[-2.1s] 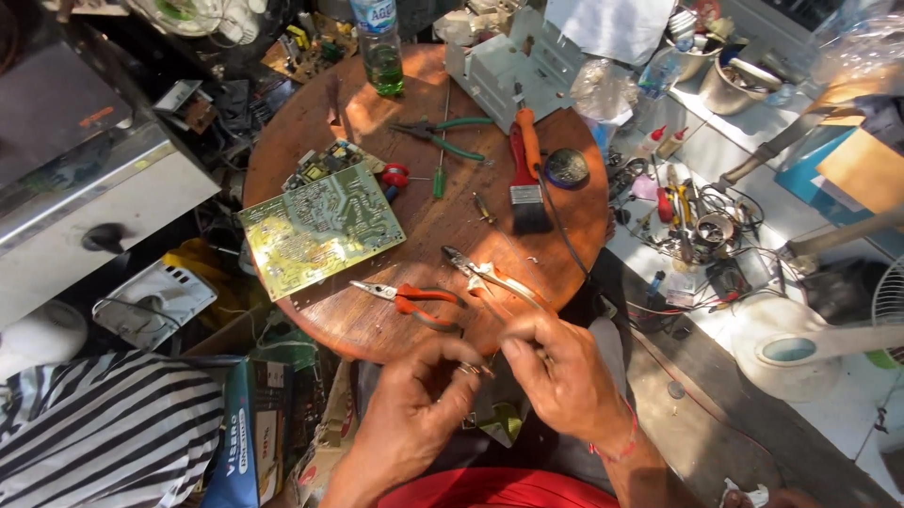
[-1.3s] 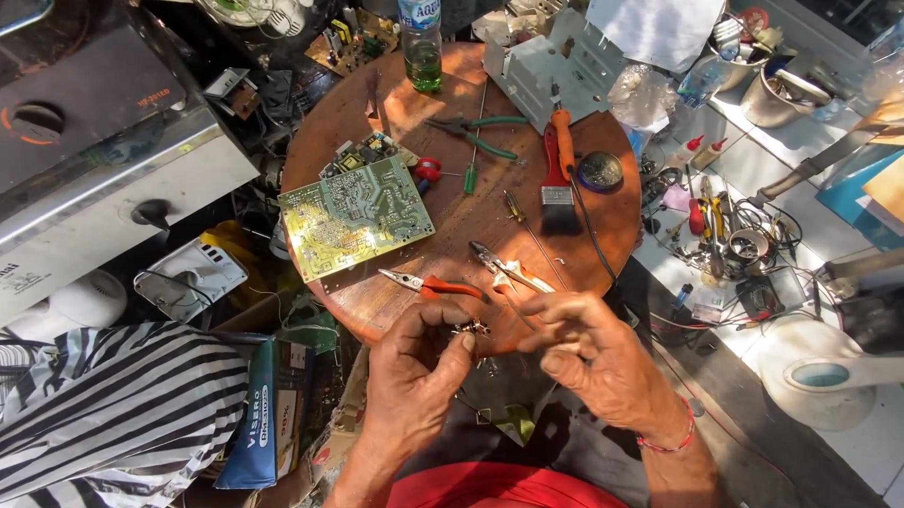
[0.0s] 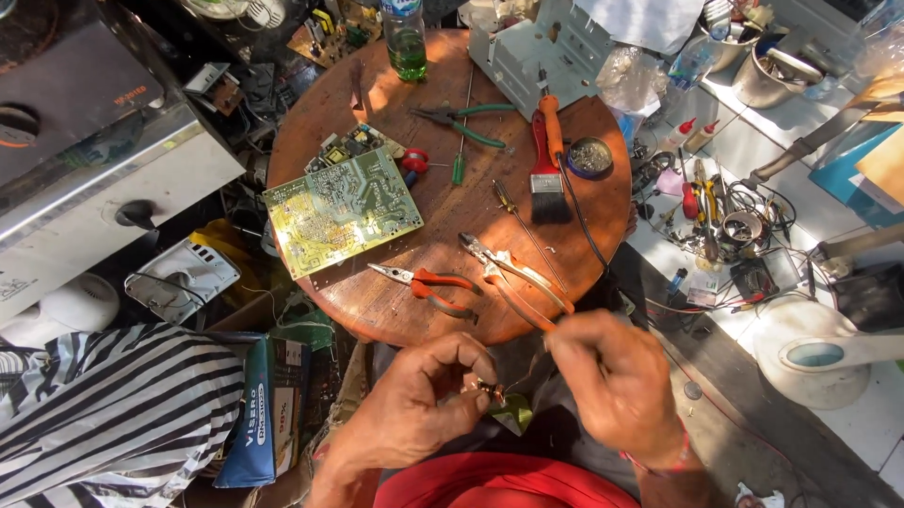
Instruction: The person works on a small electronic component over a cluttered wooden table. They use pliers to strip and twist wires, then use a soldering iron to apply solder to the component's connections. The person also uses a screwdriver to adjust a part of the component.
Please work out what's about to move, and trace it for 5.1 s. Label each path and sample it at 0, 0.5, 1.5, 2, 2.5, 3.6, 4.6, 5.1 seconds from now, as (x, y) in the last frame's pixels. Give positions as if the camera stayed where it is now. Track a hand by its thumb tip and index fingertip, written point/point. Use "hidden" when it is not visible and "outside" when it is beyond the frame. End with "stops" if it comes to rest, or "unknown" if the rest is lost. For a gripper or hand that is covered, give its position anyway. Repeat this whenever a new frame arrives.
small copper-wound transformer: (484, 387) (477, 343) (477, 373) (461, 360) (460, 348) (456, 333) (458, 350) (456, 348)
thin copper wire: (527, 374) (532, 377) hidden hidden (478, 369) hidden hidden (477, 370)
left hand: (481, 394)/(483, 383) (472, 349)/(471, 335) (477, 372)/(476, 362) (464, 367)/(462, 354) (458, 357)/(463, 348) (452, 343)/(449, 329) (457, 355)/(453, 340) (461, 353)/(460, 339)
right hand: (560, 344)/(552, 344) (493, 379)/(487, 330) (535, 337)/(534, 330) (533, 345)/(522, 324) (490, 371)/(498, 373) (485, 367)/(486, 322) (517, 330)/(504, 312) (490, 373)/(498, 378)

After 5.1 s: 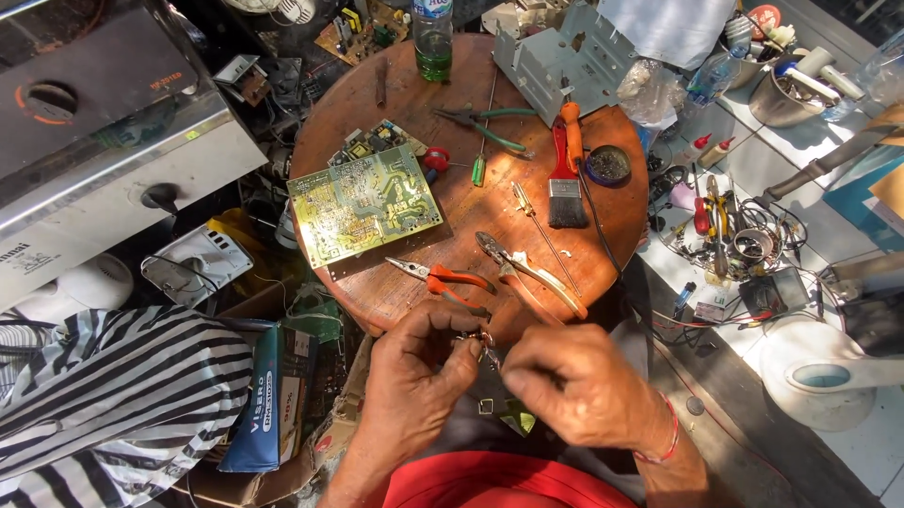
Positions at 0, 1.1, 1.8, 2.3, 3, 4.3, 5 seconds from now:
small copper-wound transformer: (475, 337) (482, 343) (485, 355) (478, 351) (480, 359) (467, 342) (457, 324)
thin copper wire: (494, 360) hidden hidden (548, 389) hidden (505, 382) hidden
left hand: (479, 342)/(479, 329) (479, 348)/(480, 339) (479, 356)/(480, 344) (476, 354)/(472, 346) (478, 365)/(478, 356) (465, 349)/(465, 340) (450, 335)/(447, 324)
right hand: (507, 362)/(515, 369) (523, 385)/(506, 314) (517, 340)/(509, 331) (541, 311)/(534, 298) (485, 349)/(468, 336) (542, 404)/(538, 414) (516, 418)/(512, 398)

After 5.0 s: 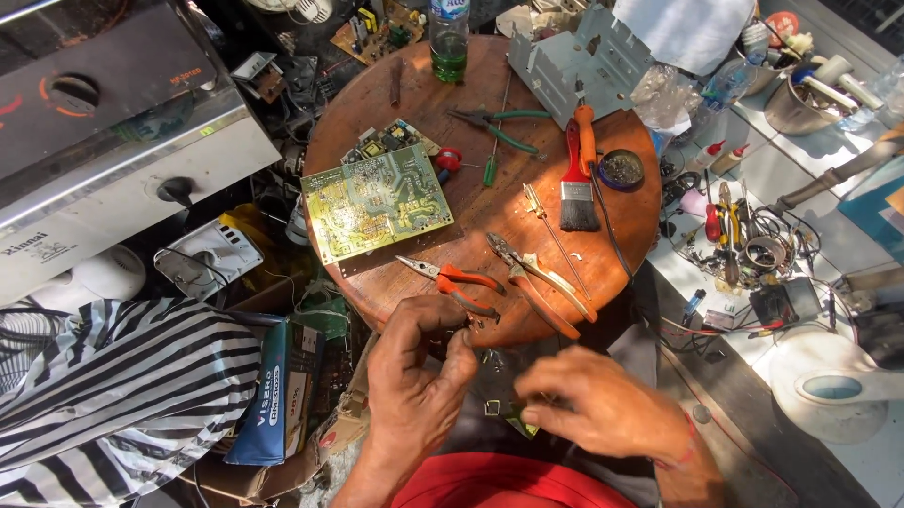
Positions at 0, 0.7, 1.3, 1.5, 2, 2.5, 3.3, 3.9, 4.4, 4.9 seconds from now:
small copper-wound transformer: (469, 323) (477, 336) (484, 345) (461, 323) (487, 342) (490, 353) (482, 335) (489, 343) (496, 349) (468, 327)
thin copper wire: hidden hidden hidden hidden hidden (507, 344) (505, 355) (503, 363) (580, 352) (644, 342)
left hand: (462, 334)/(459, 322) (478, 345)/(480, 335) (484, 352)/(482, 339) (467, 336)/(461, 323) (485, 348)/(483, 334) (491, 360)/(486, 342) (478, 344)/(476, 323) (486, 351)/(482, 334) (494, 356)/(490, 339) (470, 335)/(475, 316)
right hand: (524, 419)/(520, 399) (519, 357)/(523, 367) (556, 351)/(558, 351) (538, 358)/(558, 365) (503, 348)/(496, 350) (521, 327)/(522, 330) (508, 392)/(501, 356) (516, 386)/(514, 384) (535, 344)/(543, 345) (810, 320)/(812, 315)

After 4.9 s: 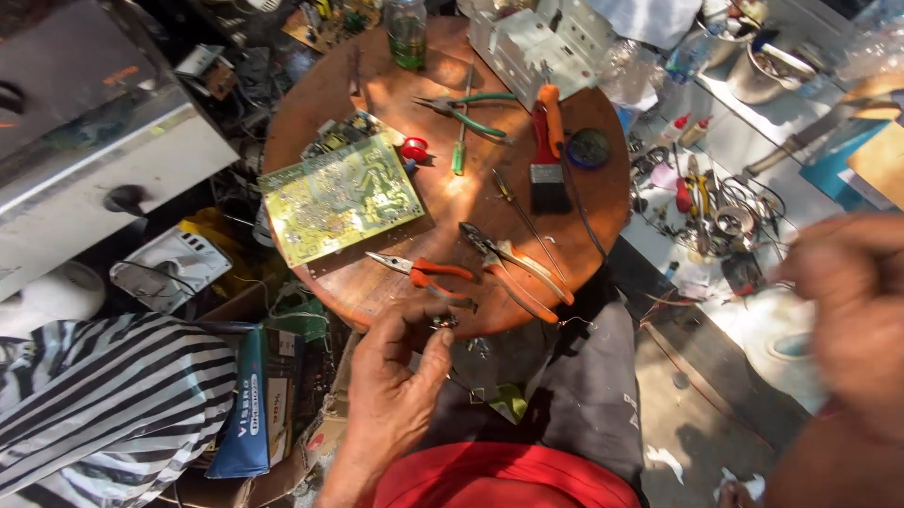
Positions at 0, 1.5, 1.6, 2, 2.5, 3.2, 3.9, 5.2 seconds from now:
small copper-wound transformer: (442, 323) (426, 317) (433, 327) (430, 333) (444, 338) (443, 344) (454, 343) (426, 317)
cutting pliers with worn orange and white handles: (508, 264) (508, 264) (508, 264) (508, 264) (508, 264) (508, 264) (508, 264) (496, 335)
left hand: (445, 331)/(449, 311) (430, 329)/(419, 316) (434, 337)/(419, 321) (432, 350)/(426, 323) (441, 351)/(441, 326) (443, 360)/(429, 334) (449, 359)/(446, 340) (418, 326)/(420, 318)

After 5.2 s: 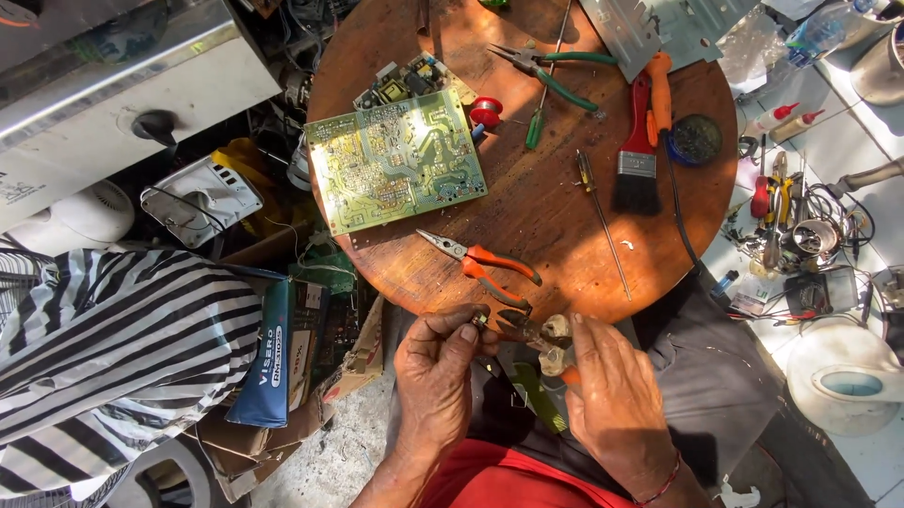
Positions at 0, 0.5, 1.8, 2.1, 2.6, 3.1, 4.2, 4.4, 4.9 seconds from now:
small copper-wound transformer: (480, 319) (483, 325) (492, 341) (494, 342) (503, 348) (509, 353) (503, 377) (496, 378) (483, 361)
cutting pliers with worn orange and white handles: (554, 349) (557, 351) (563, 369) (573, 366) (573, 371) (561, 392) (562, 427) (573, 409) (566, 253)
left hand: (471, 329)/(473, 319) (476, 329)/(475, 320) (491, 345)/(484, 340) (489, 340)/(488, 342) (493, 344)/(497, 351) (502, 350)/(499, 359) (509, 396)/(495, 399) (499, 387)/(510, 384) (472, 367)/(500, 346)
right hand: (584, 389)/(574, 319) (586, 384)/(578, 321) (583, 408)/(579, 341) (591, 382)/(588, 333) (591, 391)/(587, 339) (584, 444)/(566, 359) (570, 474)/(541, 419) (582, 453)/(558, 381) (562, 274)/(580, 240)

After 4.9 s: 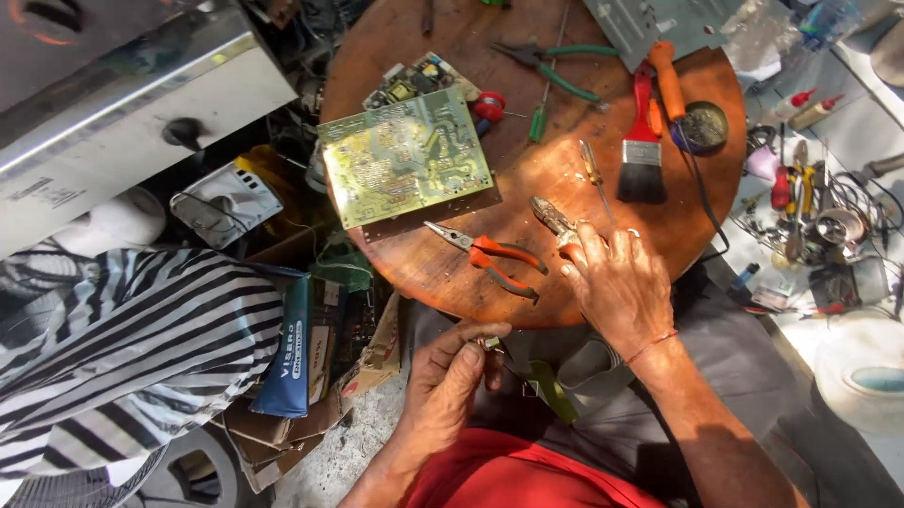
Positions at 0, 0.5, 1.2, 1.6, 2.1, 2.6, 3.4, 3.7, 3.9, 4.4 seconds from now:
small copper-wound transformer: (489, 343) (522, 374) (521, 369) (519, 367) (525, 369) (525, 374) (525, 362) (531, 368) (532, 365) (526, 358)
left hand: (477, 348)/(505, 329) (529, 400)/(528, 352) (522, 379)/(534, 345) (521, 377)/(525, 351) (521, 378)/(518, 357) (533, 389)/(523, 360) (533, 382)/(522, 350) (538, 386)/(525, 356) (523, 375)/(526, 357) (516, 365)/(515, 356)
right hand: (569, 263)/(586, 228) (544, 390)/(540, 363) (535, 370)/(527, 367) (536, 371)/(534, 371) (541, 380)/(538, 383) (550, 371)/(539, 368) (548, 372)/(539, 352) (554, 373)/(542, 355) (555, 367)/(544, 354) (540, 365)/(535, 360)

